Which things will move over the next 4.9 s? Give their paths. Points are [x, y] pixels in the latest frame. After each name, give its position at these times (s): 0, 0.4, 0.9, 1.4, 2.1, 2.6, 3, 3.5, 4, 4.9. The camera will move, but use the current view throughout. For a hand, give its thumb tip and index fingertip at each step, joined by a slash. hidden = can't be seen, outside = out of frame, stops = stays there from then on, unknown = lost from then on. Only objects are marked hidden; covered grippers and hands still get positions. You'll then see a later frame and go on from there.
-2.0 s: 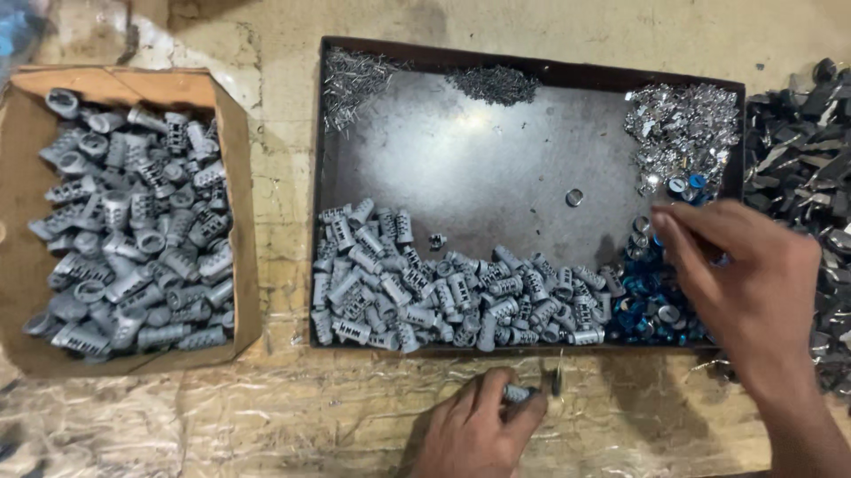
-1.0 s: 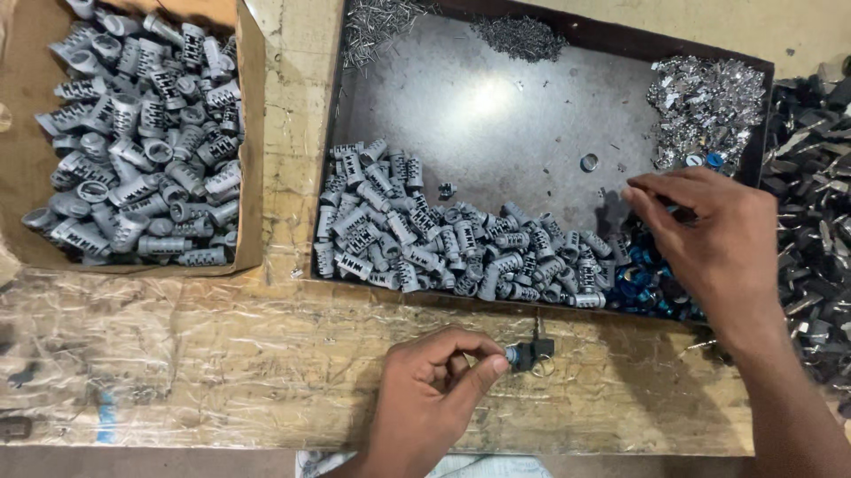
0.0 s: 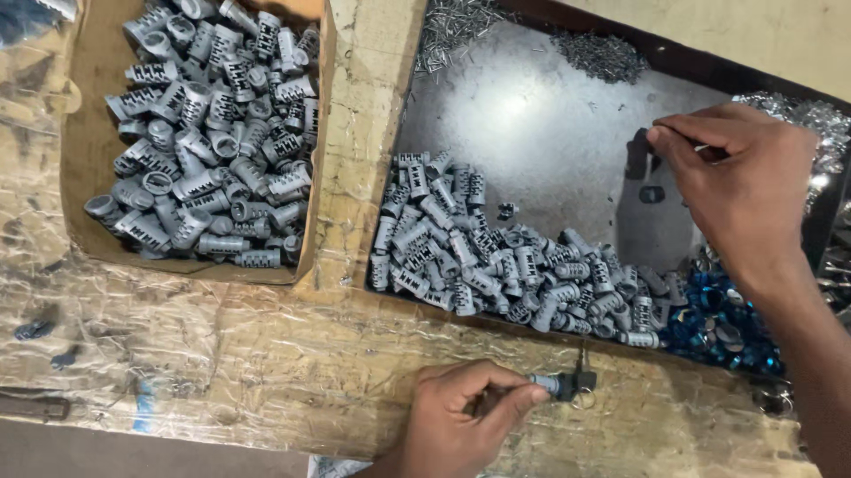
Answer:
tiny metal shutter piece: hidden hidden hidden [583, 465] hidden hidden hidden hidden [592, 433] [567, 404]
left hand: [537, 391]/[533, 392] [530, 385]/[531, 394] [597, 442]/[591, 439] [587, 471]/outside [570, 452]/[584, 441] [505, 385]/[510, 389] [507, 398]/[509, 401] [535, 388]/[545, 391] [577, 428]/[592, 428] [567, 413]/[576, 412]
right hand: [662, 141]/[667, 129] [687, 259]/[682, 263] [612, 428]/[604, 425] [594, 442]/[588, 438] [596, 431]/[616, 408] [696, 189]/[701, 177] [712, 221]/[689, 195] [658, 334]/[664, 316] [585, 435]/[607, 448] [579, 425]/[584, 399]

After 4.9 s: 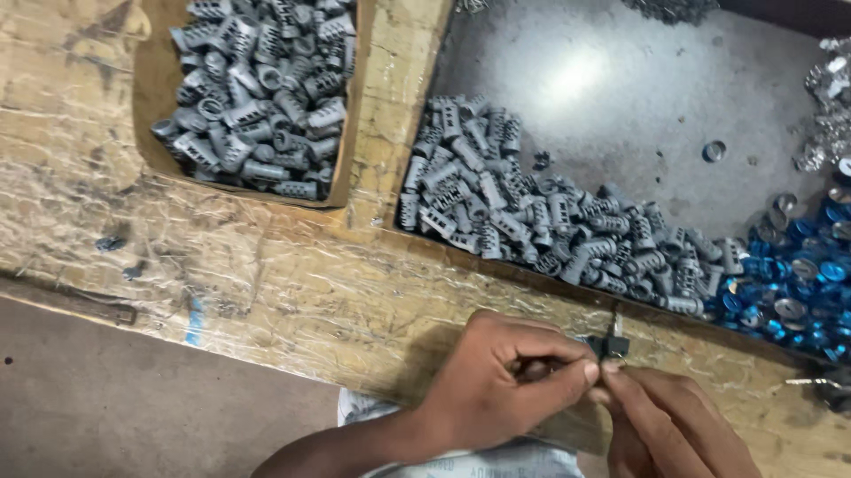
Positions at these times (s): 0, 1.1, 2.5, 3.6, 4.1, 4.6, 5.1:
grey lock cylinder with black keys: [602, 347] [602, 347] [602, 347] [602, 347] [602, 347] [602, 347] [592, 379]
grey lock cylinder: hidden hidden [592, 395] [528, 345] [583, 441] [575, 439] [521, 342]
blue metal lock cap: [714, 150] [714, 150] [714, 150] hidden [594, 444] [588, 442] [538, 346]
left hand: [596, 374]/[606, 377] [533, 318]/[541, 326] [603, 415]/[589, 394] [523, 339]/[525, 329] [580, 444]/[566, 436] [581, 446]/[597, 438] [538, 348]/[540, 335]
right hand: [611, 400]/[618, 371] [655, 196]/[659, 172] [571, 397]/[593, 370] [691, 156]/[714, 172] [586, 450]/[609, 439] [567, 452]/[577, 448] [590, 372]/[586, 350]

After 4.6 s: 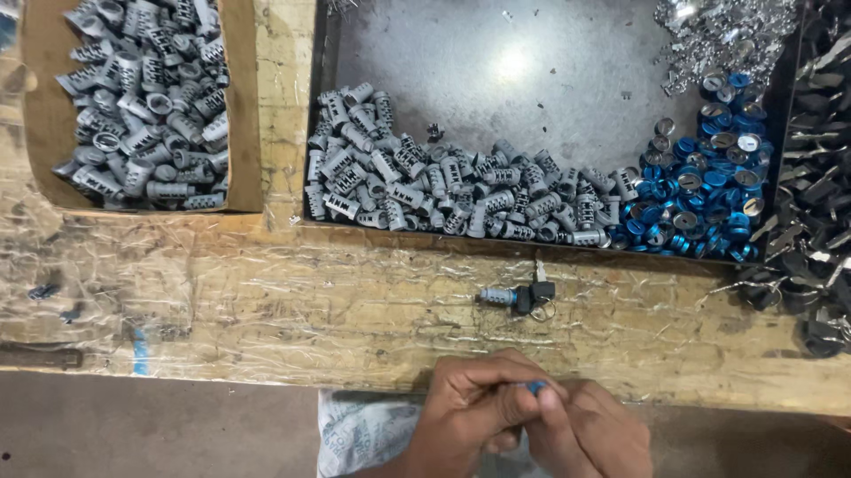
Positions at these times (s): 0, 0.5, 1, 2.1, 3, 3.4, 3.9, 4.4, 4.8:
grey lock cylinder with black keys: [519, 297] [527, 328] [525, 343] hidden hidden hidden hidden hidden hidden
grey lock cylinder: [532, 392] [457, 308] [471, 324] hidden hidden hidden hidden hidden hidden
blue metal lock cap: [535, 388] [459, 301] [466, 322] hidden hidden hidden hidden hidden hidden
left hand: [530, 393]/[546, 384] [471, 309]/[476, 298] [483, 342]/[486, 326] [512, 326]/[515, 314] [492, 323]/[499, 330] [532, 336]/[548, 340] [513, 320]/[506, 324] [490, 306]/[488, 317] [527, 304]/[533, 311]
right hand: [535, 409]/[539, 402] [536, 326]/[531, 307] [538, 331]/[535, 340] [549, 341]/[573, 338] [672, 73]/[677, 67] [601, 368]/[578, 340] [584, 52]/[576, 35] [555, 57]/[560, 54] [599, 326]/[587, 313]

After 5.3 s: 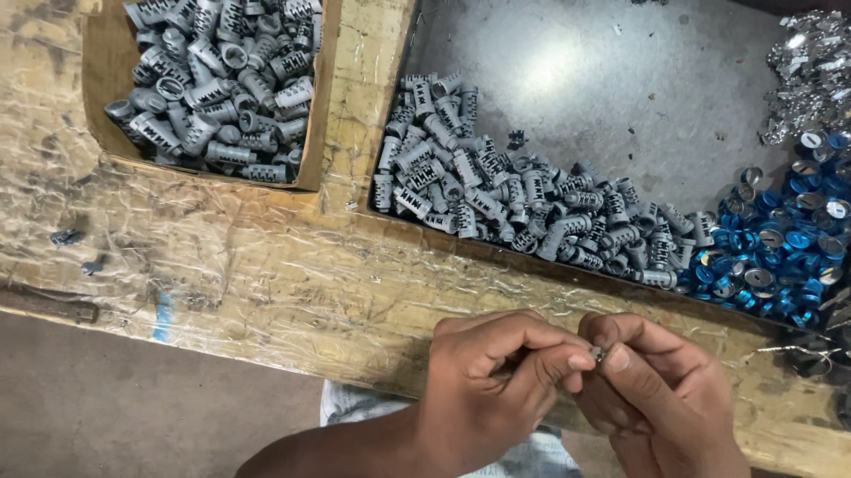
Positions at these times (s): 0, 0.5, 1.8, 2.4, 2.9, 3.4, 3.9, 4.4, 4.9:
grey lock cylinder: hidden hidden hidden hidden hidden hidden hidden [456, 91] [585, 219]
tiny metal shutter piece: [597, 353] hidden hidden [575, 334] [584, 348] [597, 380] [564, 340] [569, 343] [576, 347]
left hand: [586, 349]/[582, 352] [528, 303]/[524, 318] [513, 300]/[510, 307] [561, 327]/[571, 332] [565, 345]/[578, 347] [574, 366]/[586, 363] [548, 349]/[558, 349] [526, 303]/[525, 310] [508, 294]/[519, 307]
right hand: [623, 360]/[605, 351] [635, 177]/[625, 163] [491, 35]/[500, 30] [574, 329]/[584, 341] [585, 354]/[592, 367] [599, 382]/[612, 392] [565, 354]/[570, 329] [473, 90]/[458, 58] [585, 232]/[585, 197]

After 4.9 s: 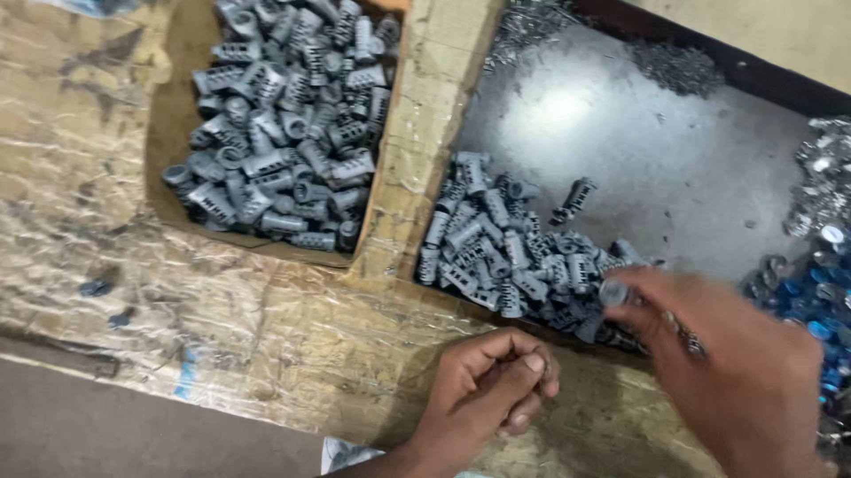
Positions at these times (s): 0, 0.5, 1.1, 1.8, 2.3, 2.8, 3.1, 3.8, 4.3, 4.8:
grey lock cylinder: [614, 293] [610, 436] [596, 440] [579, 443] [582, 454] [555, 407] [537, 410] [535, 415] hidden hidden
blue metal lock cap: hidden hidden hidden hidden hidden hidden hidden [715, 253] outside [541, 428]
left hand: [535, 362]/[545, 376] [593, 419]/[594, 433] [592, 439]/[577, 443] [573, 433]/[566, 438] [574, 467]/[580, 447] [548, 407]/[548, 396] [539, 406]/[532, 400] [542, 419]/[529, 410] outside [559, 435]/[570, 428]
right hand: [615, 307]/[615, 271] [606, 448]/[625, 408] [581, 452]/[602, 429] [563, 457]/[591, 434] [562, 457]/[594, 445] [553, 442]/[579, 410] [793, 266]/[804, 265] [716, 278]/[720, 260] outside/[573, 472] [538, 447]/[551, 427]

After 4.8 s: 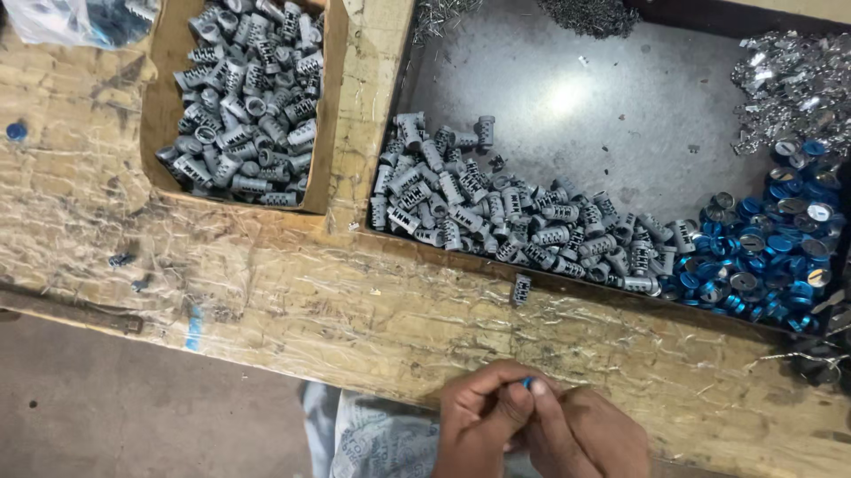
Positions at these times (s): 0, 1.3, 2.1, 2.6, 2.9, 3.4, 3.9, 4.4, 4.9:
grey lock cylinder: hidden hidden hidden hidden hidden hidden hidden [521, 330] [572, 365]
blue metal lock cap: [528, 382] [417, 346] [429, 330] [441, 335] [437, 337] [541, 351] [518, 362] [525, 325] hidden
pair of black-headed keys on a ring: hidden hidden [802, 470] [802, 470] [772, 469] [625, 422] [538, 383] [542, 344] [617, 374]
left hand: [534, 377]/[550, 375] [421, 352]/[426, 347] [438, 334]/[440, 328] [448, 334]/[450, 331] [445, 337]/[444, 334] [542, 358]/[546, 351] [510, 368]/[528, 353] [522, 339]/[538, 317] [559, 385]/[605, 380]
right hand: [534, 409]/[544, 386] outside [615, 399]/[646, 385] outside/[806, 467] outside/[817, 476] [662, 409]/[680, 378] [562, 417]/[555, 369] [524, 380]/[565, 320] [754, 376]/[765, 350]

